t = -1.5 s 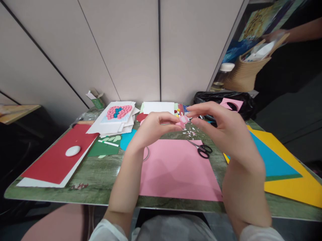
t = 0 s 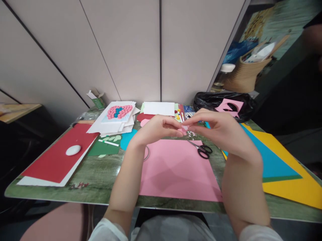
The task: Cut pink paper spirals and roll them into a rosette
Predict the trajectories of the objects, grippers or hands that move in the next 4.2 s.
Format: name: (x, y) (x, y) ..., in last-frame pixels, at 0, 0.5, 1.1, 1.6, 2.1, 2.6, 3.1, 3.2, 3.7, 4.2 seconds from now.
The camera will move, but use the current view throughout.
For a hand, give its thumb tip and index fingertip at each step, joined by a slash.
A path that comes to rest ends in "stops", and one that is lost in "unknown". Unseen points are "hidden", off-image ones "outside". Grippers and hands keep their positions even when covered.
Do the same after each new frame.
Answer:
left hand: (184, 136)/(186, 133) (185, 135)/(187, 133) (185, 136)/(186, 132) (185, 136)/(186, 133) (183, 137)/(185, 134) (184, 132)/(184, 133) (182, 131)/(181, 133) (182, 131)/(181, 133) (181, 128)/(180, 131) (180, 128)/(180, 130)
right hand: (189, 127)/(182, 126) (189, 127)/(184, 129) (191, 126)/(182, 126) (189, 130)/(186, 130) (190, 130)/(186, 131) (192, 128)/(187, 130) (193, 125)/(188, 130) (192, 125)/(188, 130) (191, 126)/(187, 128) (189, 127)/(187, 131)

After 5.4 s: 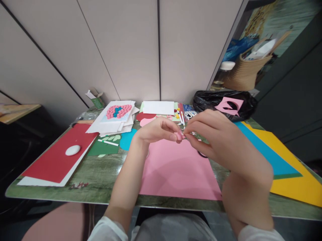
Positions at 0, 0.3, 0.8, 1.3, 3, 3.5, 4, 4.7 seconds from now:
pink rolled paper rosette: (179, 136) (180, 138) (182, 140) (184, 135) (177, 112) (175, 110) (176, 109) (184, 112)
small white tape backing strip: hidden (184, 133) (184, 131) (198, 114) hidden hidden hidden hidden
left hand: (179, 141)/(181, 138) (178, 145)/(180, 139) (177, 149)/(180, 144) (185, 140)/(184, 138) (179, 117)/(177, 117) (178, 115)/(176, 116) (179, 115)/(178, 115) (189, 120)/(186, 117)
right hand: (187, 134)/(187, 136) (188, 135)/(186, 137) (189, 130)/(188, 134) (202, 112)/(202, 116) unknown

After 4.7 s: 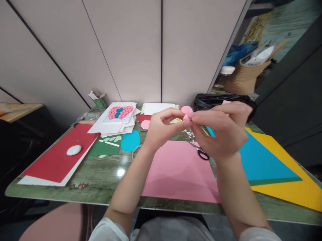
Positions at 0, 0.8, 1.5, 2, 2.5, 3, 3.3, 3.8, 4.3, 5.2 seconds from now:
pink rolled paper rosette: (187, 115) (189, 119) (185, 118) (186, 121) (183, 118) (184, 119) (185, 120) (183, 122) (179, 121) (181, 116)
left hand: (191, 122)/(188, 120) (185, 118)/(192, 120) (181, 123)/(189, 120) (186, 129)/(190, 124) (185, 119)/(181, 122) (187, 123)/(185, 124) (184, 124)/(185, 124) (181, 124)/(181, 126) (177, 125)/(179, 126) (182, 118)/(181, 119)
right hand: (194, 117)/(194, 120) (193, 122)/(194, 121) (190, 120)/(197, 113) (188, 122)/(199, 108) (186, 120)/(186, 109) (193, 118)/(189, 109) (193, 118)/(187, 113) (192, 119)/(185, 116) (189, 120)/(182, 114) (181, 118)/(181, 117)

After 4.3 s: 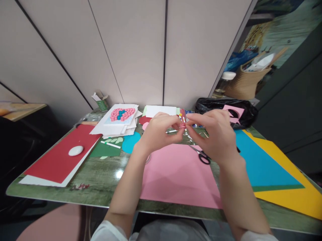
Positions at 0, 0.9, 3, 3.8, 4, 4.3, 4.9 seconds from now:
pink rolled paper rosette: (182, 125) (183, 120) (178, 112) (183, 113) stops
thin wooden stick: hidden hidden (233, 135) (226, 135) (219, 139) (204, 146) (200, 150)
left hand: (180, 129)/(182, 130) (185, 123)/(184, 124) (177, 112)/(174, 109) (183, 115)/(179, 110) (183, 115)/(177, 110) (182, 114)/(175, 109) (184, 116)/(177, 111)
right hand: (191, 125)/(185, 119) (184, 122)/(184, 121) (218, 141)/(227, 130) (212, 135)/(220, 127) (209, 138)/(214, 132) (198, 146)/(194, 148) (192, 148)/(191, 152)

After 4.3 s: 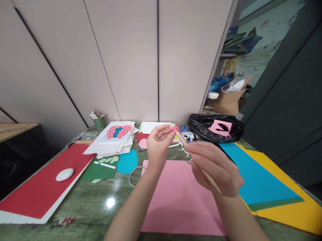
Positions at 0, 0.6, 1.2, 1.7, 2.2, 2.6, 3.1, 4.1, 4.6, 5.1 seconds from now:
pink rolled paper rosette: (175, 129) (176, 130) (178, 132) (180, 132) (180, 132) (174, 129) (177, 130) (174, 129) (174, 130) (180, 133)
thin wooden stick: (196, 161) (194, 164) (199, 167) (202, 166) (201, 156) (192, 156) (194, 158) (192, 156) (225, 142) (197, 132)
left hand: (176, 132)/(170, 127) (178, 134)/(172, 129) (180, 135)/(173, 130) (181, 135)/(175, 130) (181, 134)/(175, 129) (176, 132)/(170, 127) (177, 133)/(171, 129) (175, 132)/(170, 128) (175, 130)/(170, 128) (181, 133)/(177, 129)
right hand: (192, 161)/(188, 163) (186, 164)/(186, 167) (190, 164)/(191, 169) (191, 157)/(196, 168) (189, 149)/(188, 148) (187, 151)/(181, 148) (187, 148)/(187, 151) (186, 149)/(183, 150) (212, 133)/(222, 149) (189, 131)/(196, 131)

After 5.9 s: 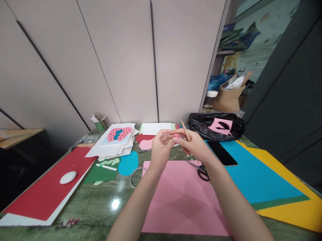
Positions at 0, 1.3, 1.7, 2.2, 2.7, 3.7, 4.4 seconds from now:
thin wooden stick: (187, 133) (190, 131) (190, 132) (191, 132) (197, 132) (198, 137) (194, 131)
left hand: (180, 138)/(173, 135) (178, 135)/(177, 129) (178, 135)/(176, 129) (178, 135)/(174, 127) (179, 136)/(179, 131) (179, 137)/(176, 133) (179, 137)/(176, 133)
right hand: (173, 140)/(170, 135) (178, 133)/(173, 130) (178, 133)/(174, 131) (178, 133)/(174, 128) (180, 134)/(178, 128) (179, 139)/(176, 134) (179, 134)/(176, 132)

